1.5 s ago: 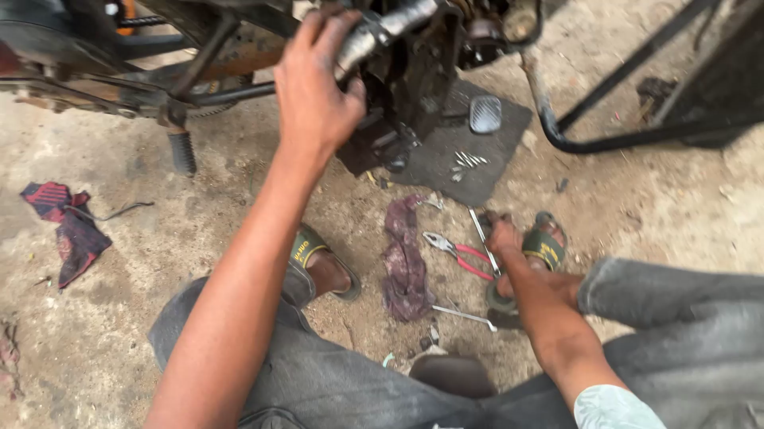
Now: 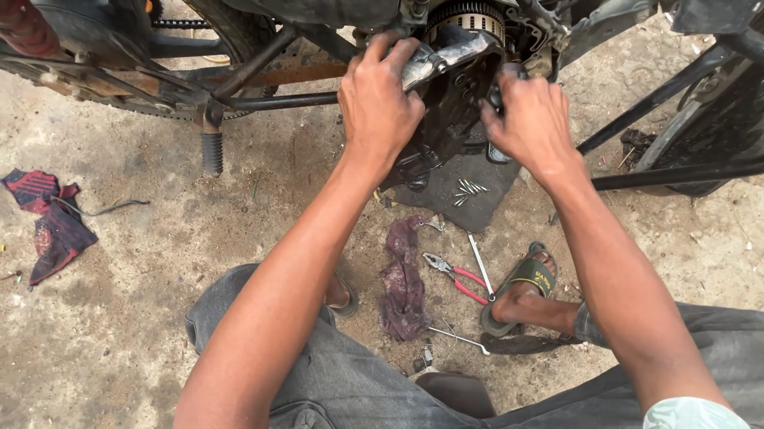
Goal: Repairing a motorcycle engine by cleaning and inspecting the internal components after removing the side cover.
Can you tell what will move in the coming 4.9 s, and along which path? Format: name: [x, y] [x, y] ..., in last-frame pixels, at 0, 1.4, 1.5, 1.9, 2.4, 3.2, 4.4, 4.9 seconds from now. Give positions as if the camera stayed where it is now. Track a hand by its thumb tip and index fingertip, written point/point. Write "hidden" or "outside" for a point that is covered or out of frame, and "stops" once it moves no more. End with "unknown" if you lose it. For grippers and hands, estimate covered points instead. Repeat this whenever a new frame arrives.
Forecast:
black-handled screwdriver: hidden hidden hidden [497, 82] [514, 78] [530, 173] [494, 160] [482, 136]
right hand: [501, 101]/[506, 97] [485, 106]/[496, 102] [482, 103]/[491, 88] [498, 80]/[505, 99] [515, 82]/[522, 101] [532, 180]/[534, 170] [493, 156]/[490, 150] [493, 142]/[486, 125]

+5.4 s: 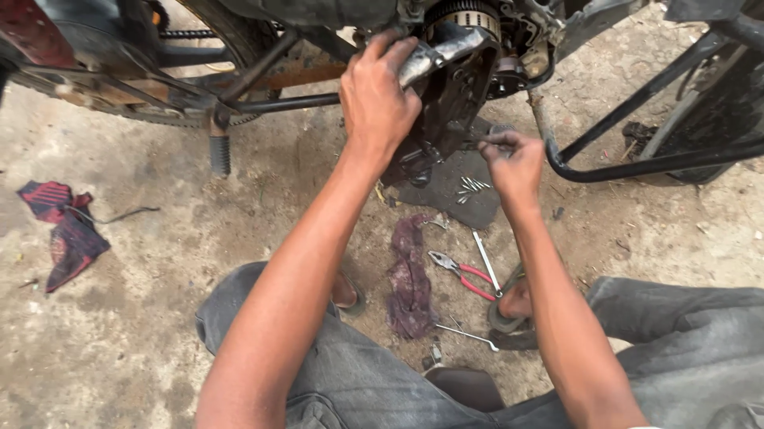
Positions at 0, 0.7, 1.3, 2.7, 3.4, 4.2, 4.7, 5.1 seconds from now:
black-handled screwdriver: [492, 144] [475, 141] hidden [510, 178] [517, 180] [492, 126] [489, 126] [489, 113]
left hand: [395, 83]/[412, 36] [393, 81]/[411, 34] [394, 80]/[411, 34] [399, 84]/[416, 36] [396, 87]/[415, 38] [440, 78]/[420, 42] [433, 70]/[419, 44] [432, 69]/[418, 44]
right hand: [485, 145]/[483, 138] [481, 144]/[477, 139] [493, 232]/[492, 218] [510, 187]/[508, 182] [515, 185]/[517, 178] [488, 131]/[492, 118] [492, 129]/[491, 118] [490, 118]/[490, 107]

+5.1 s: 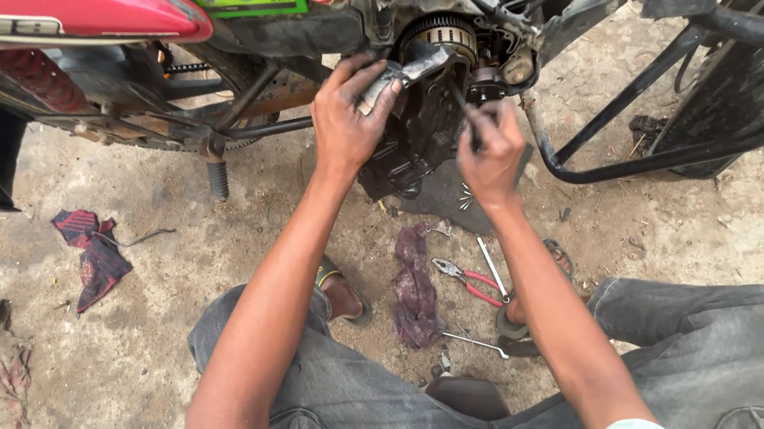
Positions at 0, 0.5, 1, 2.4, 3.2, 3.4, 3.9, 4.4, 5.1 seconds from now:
black-handled screwdriver: [468, 119] [461, 123] [467, 140] [435, 166] [426, 159] [436, 149] [434, 154] [428, 164] [436, 176]
right hand: [470, 123]/[468, 113] [463, 129]/[460, 128] [462, 135]/[458, 130] [455, 176]/[431, 160] [449, 170]/[420, 148] [452, 169]/[427, 141] [462, 170]/[433, 143] [460, 185]/[433, 155] [458, 181]/[439, 167]

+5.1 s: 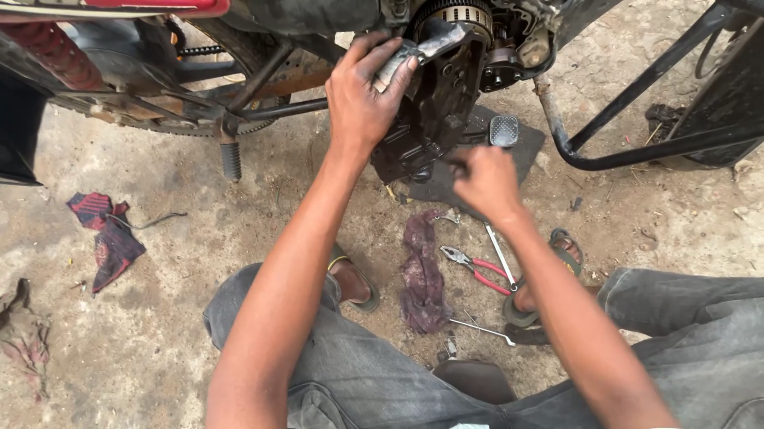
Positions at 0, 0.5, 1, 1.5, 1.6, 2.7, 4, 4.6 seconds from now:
engine side cover: [431, 105] [432, 102] [433, 97] [400, 103] [392, 107] [400, 117] [393, 111] [390, 111]
black-handled screwdriver: [449, 161] [440, 177] [423, 150] [413, 164] [406, 165] [510, 264] hidden [510, 242]
dirty purple rag: [424, 273] [424, 273] [424, 273] [424, 273] [424, 273] [424, 273] [491, 201] [423, 225]
left hand: [413, 60]/[396, 39] [412, 61]/[397, 39] [412, 63]/[395, 38] [342, 97]/[363, 58] [334, 103]/[352, 60] [338, 102]/[348, 61] [335, 99]/[346, 50] [332, 101]/[344, 54]
right hand: [472, 166]/[452, 152] [447, 183]/[435, 171] [430, 153]/[420, 140] [400, 165]/[390, 156] [399, 163]/[390, 154] [497, 257]/[504, 253] [459, 180]/[455, 195] [452, 222]/[452, 221]

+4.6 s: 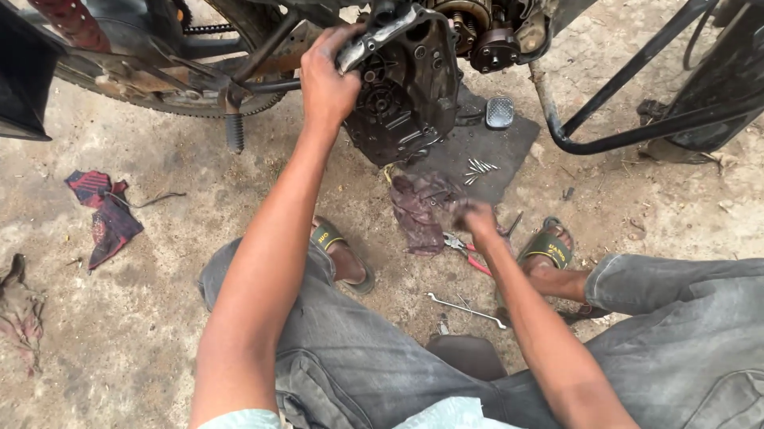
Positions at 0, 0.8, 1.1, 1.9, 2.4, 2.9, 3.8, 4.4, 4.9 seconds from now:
engine side cover: [401, 86] [408, 75] [408, 83] [419, 67] [424, 76] [424, 69] [413, 72] [417, 70] [427, 63]
dirty purple rag: [424, 210] [414, 206] [534, 193] [416, 126] [396, 106] [400, 107] [394, 130] [393, 121] [421, 84]
left hand: [343, 73]/[358, 24] [348, 60]/[369, 14] [353, 68]/[368, 18] [387, 45]/[380, 20] [387, 45]/[382, 23] [388, 42]/[384, 23] [392, 36]/[382, 20] [394, 38]/[382, 24] [422, 37]/[408, 18]
right hand: [452, 208]/[452, 207] [442, 195]/[437, 199] [522, 149]/[489, 154] [476, 102]/[430, 90] [376, 85]/[358, 87] [381, 106]/[376, 90] [401, 146]/[397, 143] [396, 125]/[384, 122] [456, 64]/[446, 54]

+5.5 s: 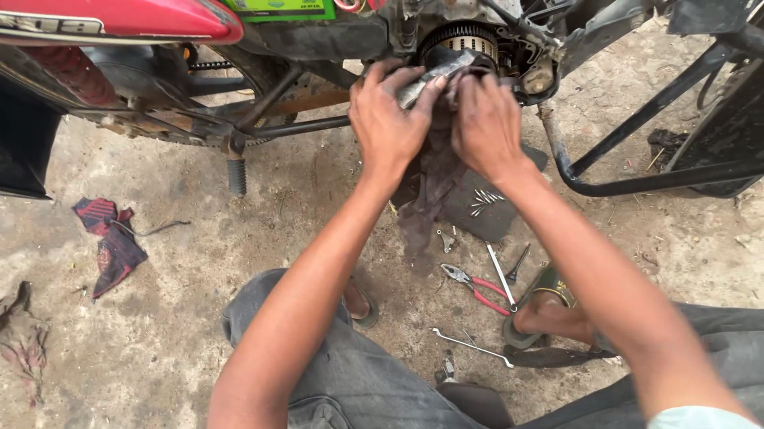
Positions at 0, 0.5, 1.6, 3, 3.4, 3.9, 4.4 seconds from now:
engine side cover: [439, 107] [437, 106] [438, 117] [442, 123] [450, 122] stops
dirty purple rag: [437, 167] [447, 137] [450, 157] [462, 143] [439, 183] [464, 174] [421, 200]
right hand: [469, 106]/[465, 80] [459, 86]/[474, 68] [462, 116]/[464, 119] [479, 118]/[479, 99] [430, 196]/[423, 184] [490, 134]/[478, 139] [414, 162]/[408, 172]

